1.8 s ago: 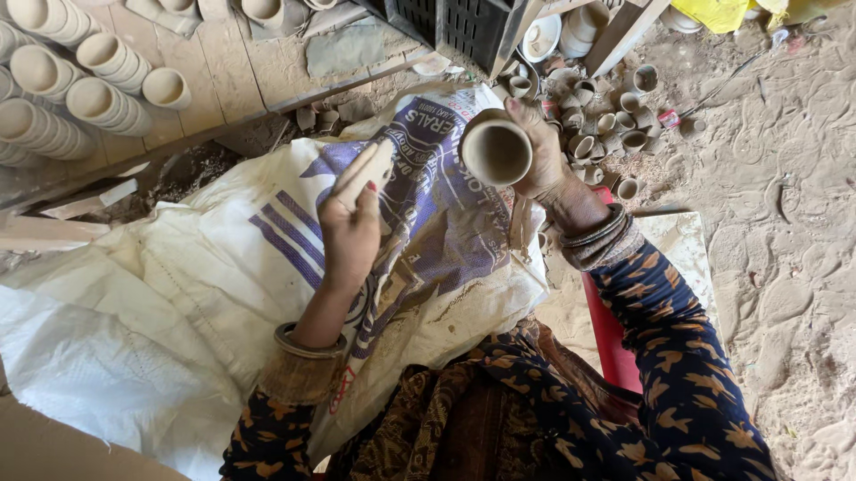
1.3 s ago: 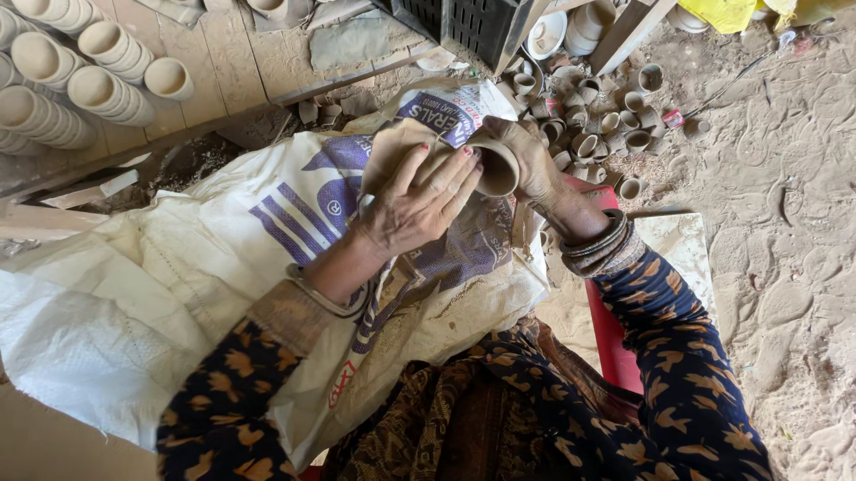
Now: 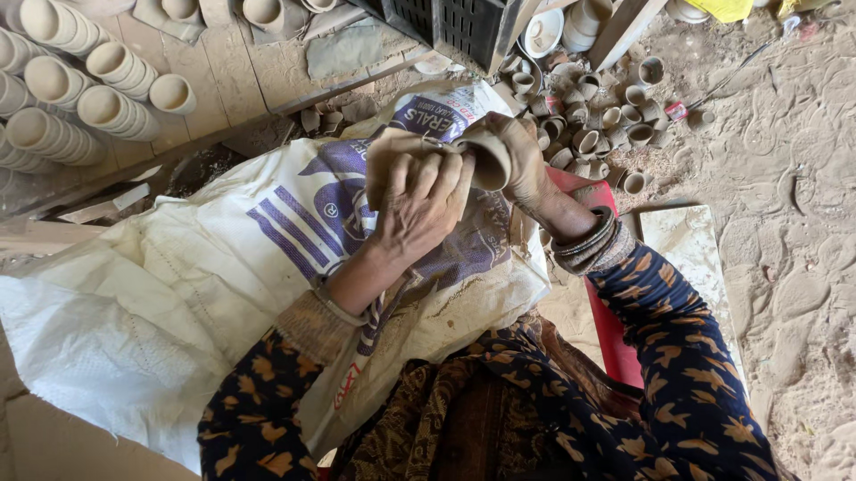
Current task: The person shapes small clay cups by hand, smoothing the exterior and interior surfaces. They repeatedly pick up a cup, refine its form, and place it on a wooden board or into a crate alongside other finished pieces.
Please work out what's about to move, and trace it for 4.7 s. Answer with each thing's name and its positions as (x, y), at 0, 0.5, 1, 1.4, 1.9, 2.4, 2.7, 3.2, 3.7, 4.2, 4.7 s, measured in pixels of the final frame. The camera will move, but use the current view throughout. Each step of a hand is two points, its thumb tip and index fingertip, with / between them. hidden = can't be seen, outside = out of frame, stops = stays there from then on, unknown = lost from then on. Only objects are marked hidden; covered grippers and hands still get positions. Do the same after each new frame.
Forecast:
small clay cup: (487, 160) (473, 159) (471, 158) (488, 164) (494, 161) (473, 162) (464, 151) (473, 158) (461, 158) (465, 159) (516, 141)
beige sandpaper sheet: (395, 158) (417, 191) (450, 187) (395, 205) (393, 168) (469, 203) (445, 188) (439, 185) (444, 205) (431, 189) (382, 171)
left hand: (465, 190)/(467, 163) (468, 191)/(467, 172) (460, 205)/(469, 190) (396, 201)/(397, 183) (466, 179)/(480, 165) (474, 198)/(467, 165) (483, 208)/(478, 179) (473, 188)/(475, 172) (467, 198)/(473, 183) (465, 181)/(466, 175) (380, 184)/(377, 140)
right hand: (492, 122)/(465, 141) (465, 141)/(461, 138) (460, 160)/(465, 130) (494, 123)/(473, 136) (476, 142)/(454, 145) (480, 146)/(465, 132) (465, 145)/(454, 141) (475, 141)/(465, 136) (472, 142)/(453, 144) (469, 137)/(456, 141) (530, 99)/(482, 149)

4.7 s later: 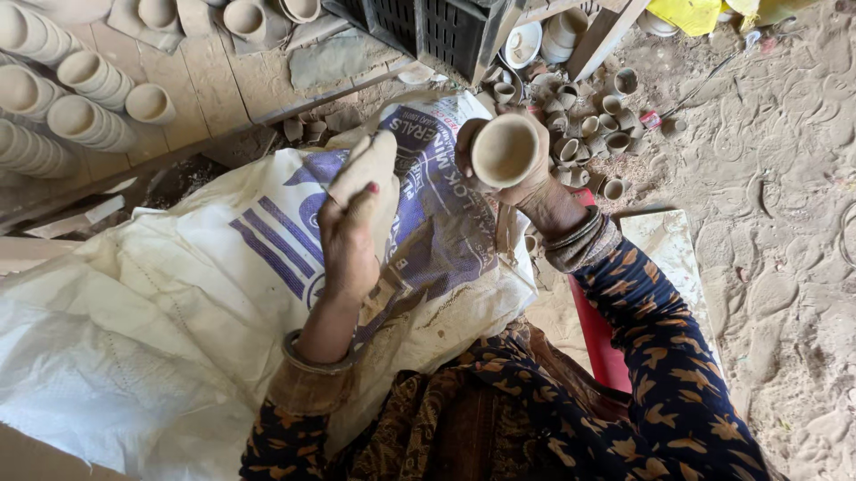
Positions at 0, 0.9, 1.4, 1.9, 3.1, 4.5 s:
small clay cup: (506, 151) (476, 160) (466, 187) (452, 173) (468, 197) (420, 156)
beige sandpaper sheet: (373, 180) (472, 201) (427, 213) (419, 203) (448, 239) (361, 171)
left hand: (371, 192)/(368, 149) (471, 202)/(465, 168) (490, 216)/(489, 200) (462, 201)/(460, 186) (479, 216)/(479, 211) (360, 176)/(374, 138)
right hand: (519, 110)/(472, 159) (495, 150)/(463, 152) (473, 153)/(446, 168) (467, 144)/(444, 158) (460, 195)/(451, 169) (422, 190)/(420, 149)

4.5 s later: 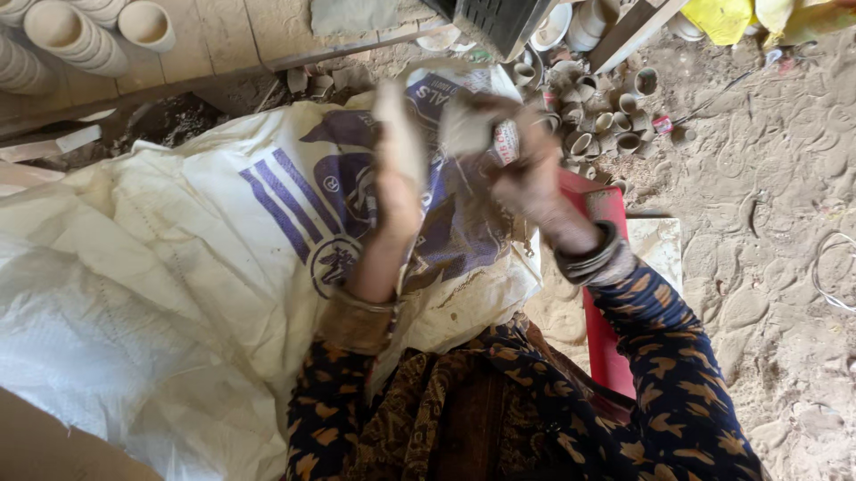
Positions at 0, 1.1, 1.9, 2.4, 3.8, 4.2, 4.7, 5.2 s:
small clay cup: (468, 128) (502, 137) (517, 158) (511, 159) (505, 164) (548, 151) (525, 163) (545, 178)
beige sandpaper sheet: (401, 134) (413, 156) (412, 166) (442, 148) (491, 203) (415, 193) (421, 186) (449, 197)
left hand: (402, 139)/(419, 100) (403, 170)/(400, 128) (476, 188)/(477, 169) (500, 189)/(506, 172) (488, 206)/(500, 184) (408, 191)/(413, 169) (414, 199)/(418, 162) (519, 216)/(526, 194)
right hand: (462, 166)/(471, 121) (549, 116)/(491, 123) (545, 109)/(508, 123) (498, 151)/(497, 137) (516, 132)/(495, 139) (577, 113)/(518, 127) (548, 121)/(495, 139) (550, 158)/(519, 152)

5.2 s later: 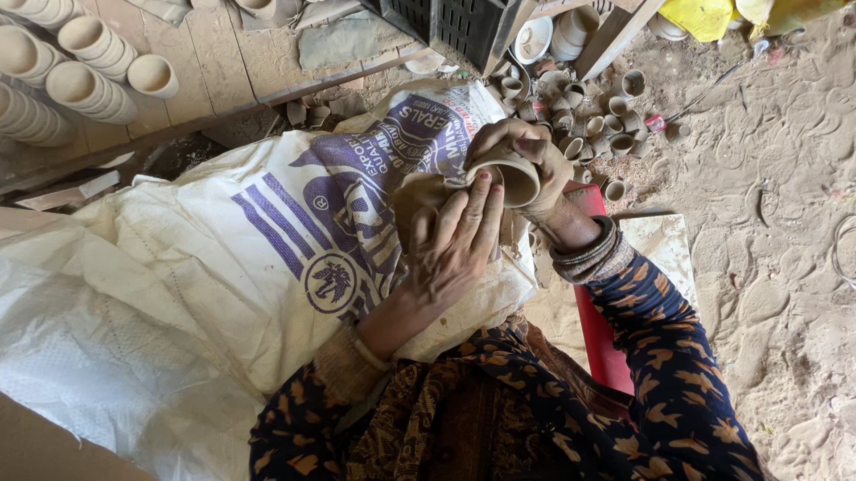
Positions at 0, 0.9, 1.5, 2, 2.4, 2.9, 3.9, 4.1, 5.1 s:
small clay cup: (508, 176) (488, 157) (491, 160) (517, 170) (463, 144) (448, 157) (449, 170) (450, 168) (443, 164)
beige sandpaper sheet: (421, 203) (409, 160) (473, 214) (413, 211) (408, 199) (412, 200) (386, 193) (384, 207) (393, 192)
left hand: (492, 215)/(493, 193) (477, 186)/(479, 172) (494, 212)/(501, 201) (403, 205)/(398, 186) (384, 191)/(391, 174) (395, 192)/(394, 153) (447, 189)/(429, 153) (444, 186)/(426, 156) (375, 201)/(388, 157)
right hand: (508, 157)/(482, 155) (483, 132)/(492, 124) (510, 130)/(481, 138) (527, 175)/(485, 156) (504, 109)/(451, 116) (482, 132)/(453, 135) (450, 187)/(444, 177) (452, 186)/(446, 171) (464, 192)/(452, 174)

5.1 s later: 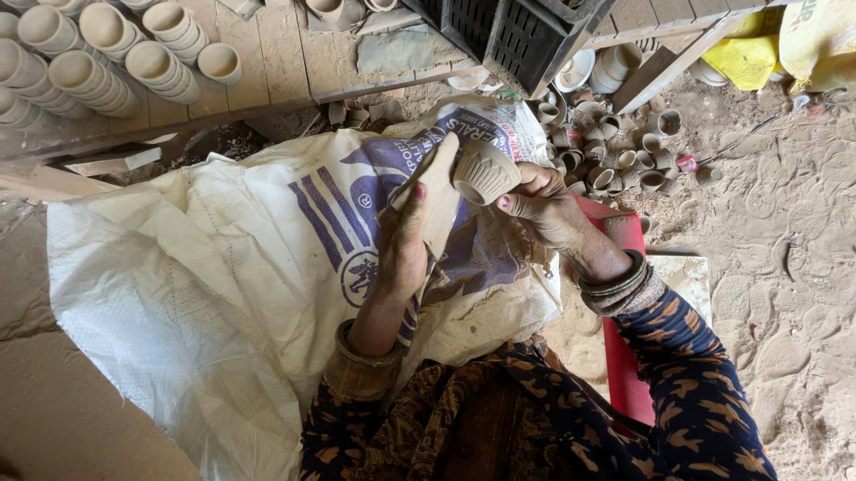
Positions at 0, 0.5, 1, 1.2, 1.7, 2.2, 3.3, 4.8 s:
small clay cup: (484, 174) (482, 181) (493, 195) (469, 197) (473, 188) (500, 205) (468, 191) (478, 195)
beige sandpaper sheet: (436, 194) (443, 158) (451, 183) (423, 156) (437, 174) (458, 199) (417, 174) (428, 198)
left hand: (420, 200)/(435, 161) (470, 164)/(456, 111) (487, 176)/(473, 128) (403, 143)/(413, 118) (425, 180)/(451, 132) (480, 191)/(461, 140) (388, 145)/(416, 116) (440, 197)/(435, 151)
right hand: (501, 202)/(492, 184) (489, 207)/(478, 192) (488, 212)/(475, 202) (485, 216)/(474, 205) (486, 217)/(477, 198) (486, 218)/(480, 206) (483, 218)/(477, 204) (491, 222)/(481, 210)

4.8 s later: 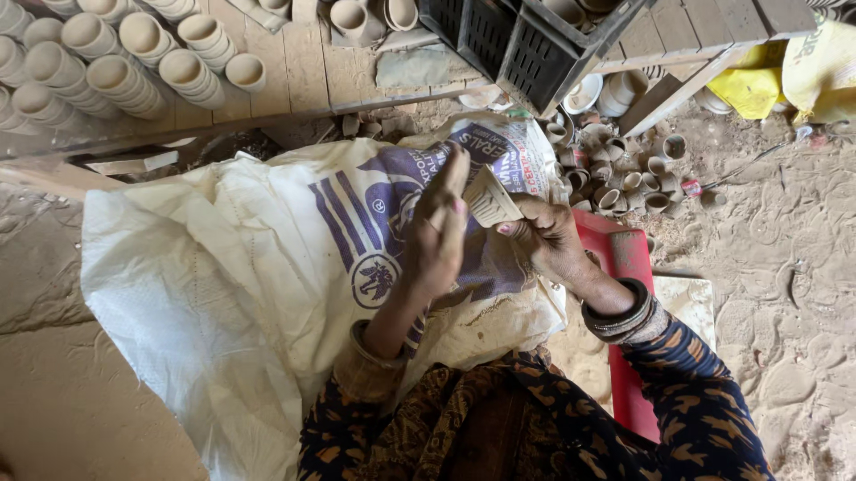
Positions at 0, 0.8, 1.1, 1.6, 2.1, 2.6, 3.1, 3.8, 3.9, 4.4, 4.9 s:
small clay cup: (491, 200) (508, 186) (511, 185) (487, 214) (507, 205) (505, 199) (507, 204) (504, 205) (514, 199) (505, 199) (492, 212)
beige sandpaper sheet: (443, 200) (446, 204) (449, 200) (450, 184) (441, 215) (440, 203) (446, 215) (439, 210) (446, 225) (439, 207) (419, 192)
left hand: (455, 200)/(451, 156) (508, 211)/(499, 175) (508, 206)/(498, 177) (457, 180)/(469, 153) (509, 224)/(497, 186) (503, 204)/(492, 176) (506, 209)/(496, 181) (509, 223)/(496, 180) (512, 221)/(498, 181) (508, 217)/(496, 181) (404, 178)/(422, 162)
right hand: (502, 227)/(493, 215) (514, 221)/(504, 204) (518, 223)/(507, 199) (503, 236)/(493, 223) (510, 225)/(500, 203) (507, 225)/(499, 200) (507, 226)/(495, 196) (507, 225)/(499, 210) (512, 222)/(501, 204) (507, 230)/(496, 207) (509, 242)/(500, 228)

